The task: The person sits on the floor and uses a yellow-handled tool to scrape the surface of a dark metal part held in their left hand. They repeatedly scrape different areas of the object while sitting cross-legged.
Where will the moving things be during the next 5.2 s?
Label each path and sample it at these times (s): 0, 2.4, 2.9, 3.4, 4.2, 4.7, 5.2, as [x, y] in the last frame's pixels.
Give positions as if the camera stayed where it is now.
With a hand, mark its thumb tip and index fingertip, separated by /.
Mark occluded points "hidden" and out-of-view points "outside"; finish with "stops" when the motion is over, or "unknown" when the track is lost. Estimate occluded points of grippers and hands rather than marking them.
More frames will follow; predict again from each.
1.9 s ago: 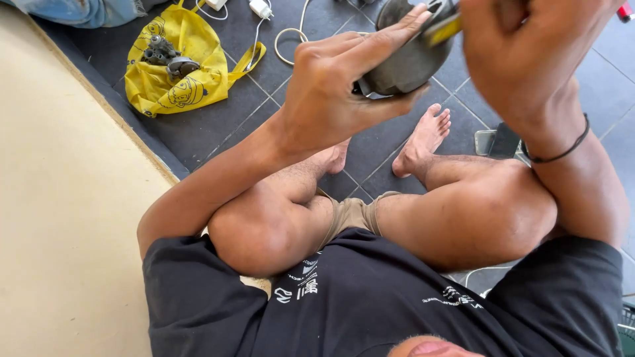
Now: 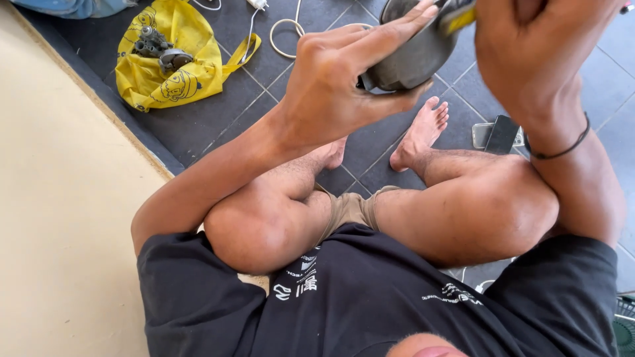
dark round metal part: [415, 52] [418, 51] [411, 56] [466, 50] [573, 66] [621, 80] outside
yellow-handled brush tool: hidden [464, 17] [435, 69] [531, 15] outside outside outside
left hand: [428, 76]/[429, 14] [430, 78]/[431, 12] [436, 80]/[438, 17] [468, 88]/[487, 21] [562, 101]/[624, 39] [601, 118]/outside outside

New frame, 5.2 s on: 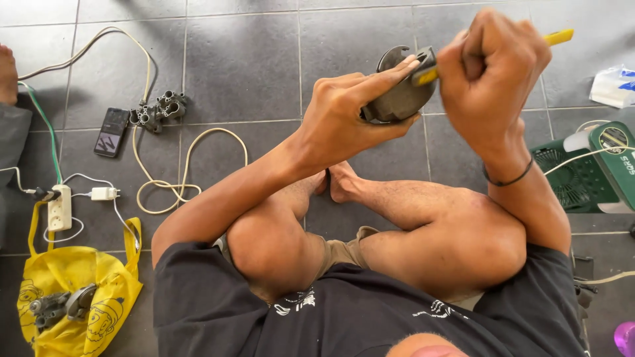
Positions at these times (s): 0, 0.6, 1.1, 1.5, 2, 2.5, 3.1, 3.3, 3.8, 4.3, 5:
dark round metal part: [399, 91] [367, 87] [375, 89] [359, 85] [357, 84] [348, 88] [313, 96] [326, 98] [322, 94] stops
yellow-handled brush tool: [491, 58] [459, 50] [458, 72] [438, 69] [442, 57] [428, 59] [386, 59] [400, 33] [402, 66] [410, 40] [402, 45]
left hand: [410, 113]/[411, 62] [380, 106]/[375, 59] [392, 111]/[395, 66] [384, 104]/[380, 52] [372, 102]/[368, 55] [366, 105]/[360, 57] [341, 114]/[325, 69] [344, 120]/[326, 79] [342, 114]/[329, 72] [345, 113]/[329, 68] [342, 112]/[326, 67]
right hand: [456, 44]/[482, 76] [426, 34]/[448, 68] [420, 53]/[440, 89] [405, 51]/[423, 80] [405, 46]/[422, 77] [390, 40]/[411, 77] [348, 47]/[371, 83] [364, 21]/[382, 53] [368, 54]/[391, 89] [377, 31]/[402, 61] [371, 31]/[396, 65]

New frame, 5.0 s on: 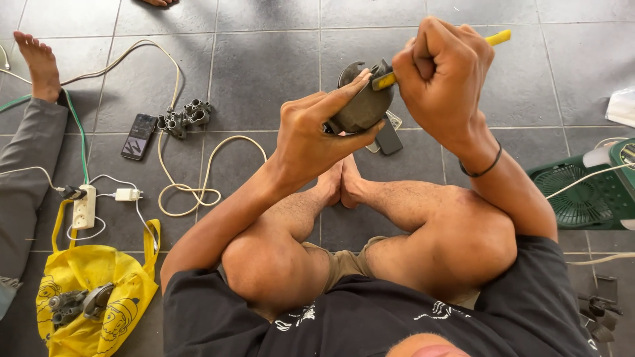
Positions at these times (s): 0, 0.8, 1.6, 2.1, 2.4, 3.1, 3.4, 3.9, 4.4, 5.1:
dark round metal part: [362, 102] [357, 112] [355, 112] [361, 106] [360, 105] [356, 106] [352, 102] [358, 105] [333, 107] [337, 108]
yellow-handled brush tool: [440, 60] [425, 88] [422, 86] [436, 60] [437, 61] [423, 78] [419, 79] [435, 59] [411, 80] [414, 71]
left hand: [379, 121]/[370, 77] [376, 132]/[370, 85] [378, 129]/[370, 84] [377, 125]/[366, 81] [376, 124]/[365, 81] [376, 125]/[366, 81] [375, 125]/[365, 78] [375, 124]/[363, 80] [357, 118]/[350, 81] [358, 117]/[345, 80]
right hand: [411, 47]/[435, 77] [391, 78]/[413, 108] [387, 77]/[410, 105] [406, 54]/[426, 82] [401, 56]/[426, 83] [392, 70]/[414, 98] [388, 71]/[413, 101] [402, 54]/[427, 79] [370, 69]/[385, 93] [372, 61]/[385, 80]

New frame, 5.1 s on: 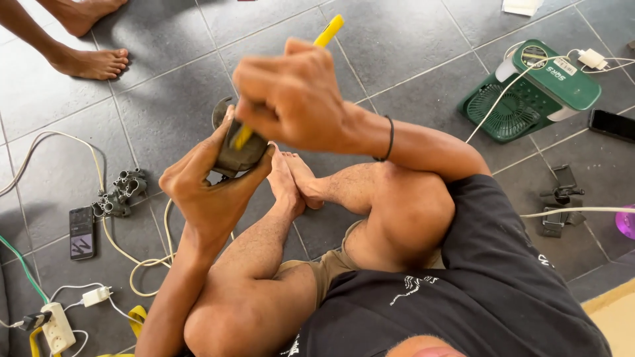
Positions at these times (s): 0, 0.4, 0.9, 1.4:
right hand: [243, 90]/[265, 103] [237, 101]/[255, 111] [239, 91]/[261, 99] [256, 79]/[276, 86]

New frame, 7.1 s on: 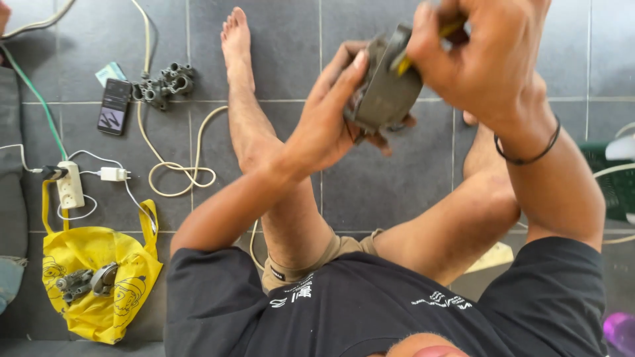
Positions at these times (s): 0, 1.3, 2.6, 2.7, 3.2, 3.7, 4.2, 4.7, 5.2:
dark round metal part: [385, 87] [351, 129] [356, 134] [357, 136] [354, 140] [362, 137] [358, 144] [361, 135] [360, 135]
yellow-handled brush tool: [449, 28] [424, 52] [429, 69] [437, 63] [411, 99] [435, 58] [414, 93] [431, 66] [422, 88]
left hand: [364, 62]/[383, 60] [348, 113]/[354, 73] [383, 169]/[371, 88] [384, 175]/[371, 92] [390, 170]/[377, 88] [387, 169]/[375, 90] [393, 171]/[379, 88] [391, 169]/[373, 91] [388, 165]/[370, 97]
right hand: [423, 5]/[448, 49] [369, 67]/[401, 88] [372, 84]/[401, 99] [381, 76]/[411, 94] [359, 121]/[387, 138] [383, 75]/[414, 91] [358, 118]/[390, 131] [379, 86]/[411, 103] [374, 96]/[404, 114]

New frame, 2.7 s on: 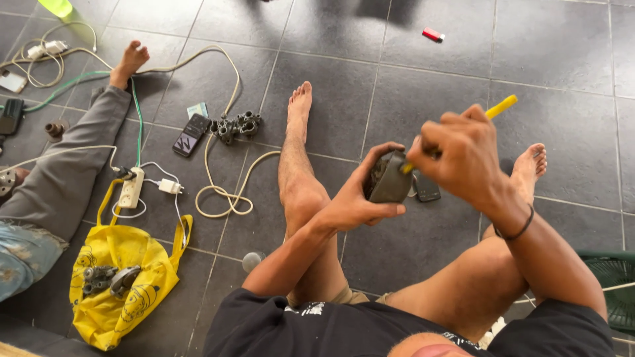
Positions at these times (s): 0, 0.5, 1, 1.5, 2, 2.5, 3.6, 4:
yellow-handled brush tool: [458, 135] [436, 157] [458, 131] [439, 154] [454, 137] [446, 152] [433, 160] [449, 147]
right hand: [414, 137]/[436, 154] [391, 167]/[412, 185] [416, 137]/[439, 153] [391, 165]/[416, 180] [411, 145]/[436, 161] [406, 153]/[429, 171] [389, 166]/[408, 185] [394, 158]/[418, 172]

